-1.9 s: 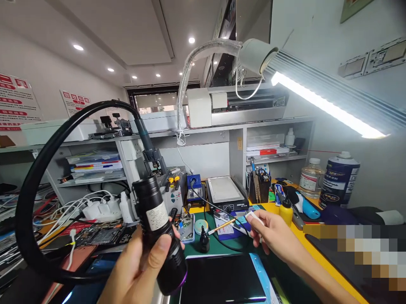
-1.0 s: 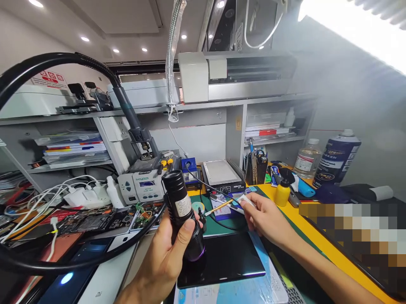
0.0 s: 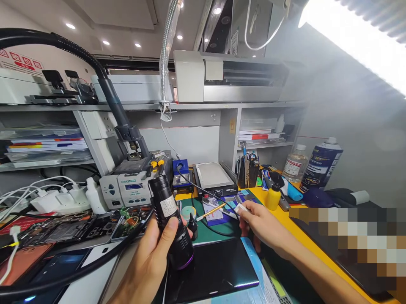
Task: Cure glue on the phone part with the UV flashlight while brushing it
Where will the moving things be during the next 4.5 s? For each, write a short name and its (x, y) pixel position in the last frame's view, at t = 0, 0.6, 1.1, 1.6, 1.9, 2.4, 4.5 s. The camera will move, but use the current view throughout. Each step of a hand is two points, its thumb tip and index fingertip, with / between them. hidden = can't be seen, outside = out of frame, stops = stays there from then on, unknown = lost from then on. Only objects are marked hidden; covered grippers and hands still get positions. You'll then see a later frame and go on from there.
black UV flashlight: (171, 222) (170, 224) (172, 229) (176, 226) (182, 208) (142, 213) (136, 223)
small white wipe: (240, 209) (238, 208) (236, 206) (239, 206) (241, 204) (242, 199) (245, 202)
left hand: (174, 215)/(180, 216) (171, 215)/(180, 217) (174, 220)/(182, 222) (180, 217)/(184, 217) (186, 209)/(191, 207) (147, 203)/(153, 203) (151, 210)/(140, 222)
right hand: (234, 208)/(238, 219) (233, 205)/(238, 219) (232, 205)/(239, 220) (233, 203)/(240, 217) (234, 203)/(240, 216) (238, 197)/(244, 213) (241, 197)/(243, 207)

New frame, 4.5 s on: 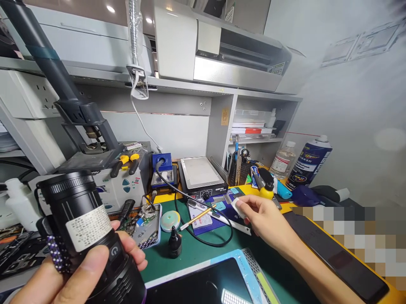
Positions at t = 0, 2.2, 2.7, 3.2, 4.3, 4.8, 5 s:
black UV flashlight: (92, 245) hidden hidden (68, 264) (50, 260) (47, 258) (46, 258)
small white wipe: (239, 205) (234, 208) (234, 211) (235, 213) hidden hidden hidden
right hand: (236, 201)/(236, 211) (236, 206)/(233, 201) (235, 207)/(233, 203) (231, 204)/(231, 206) (170, 241)/(177, 236) (167, 233)/(172, 241) (165, 232)/(171, 241)

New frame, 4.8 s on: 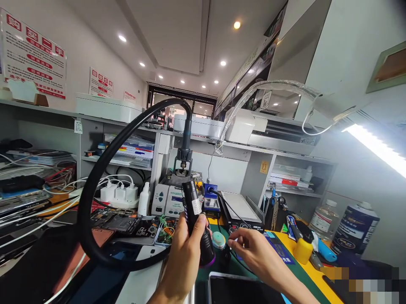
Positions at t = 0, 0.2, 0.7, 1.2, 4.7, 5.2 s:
black glue brush cap: (227, 245) (227, 246) (232, 250) (248, 272) hidden hidden
right hand: (230, 240)/(230, 248) (229, 238)/(230, 248) (234, 237)/(235, 248) (244, 253)/(249, 261) unknown

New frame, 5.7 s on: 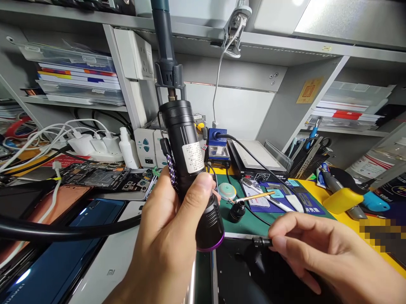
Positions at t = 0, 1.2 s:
black glue brush cap: (263, 242) (243, 240)
right hand: (273, 226)/(269, 245) (255, 243)/(252, 253)

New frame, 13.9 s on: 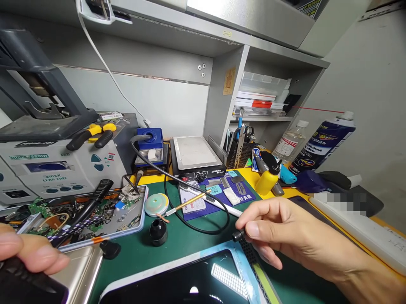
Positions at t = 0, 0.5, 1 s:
black glue brush cap: (240, 235) (239, 232) (204, 247)
right hand: (243, 228)/(238, 232) (245, 226)/(238, 227) (204, 246)/(209, 239)

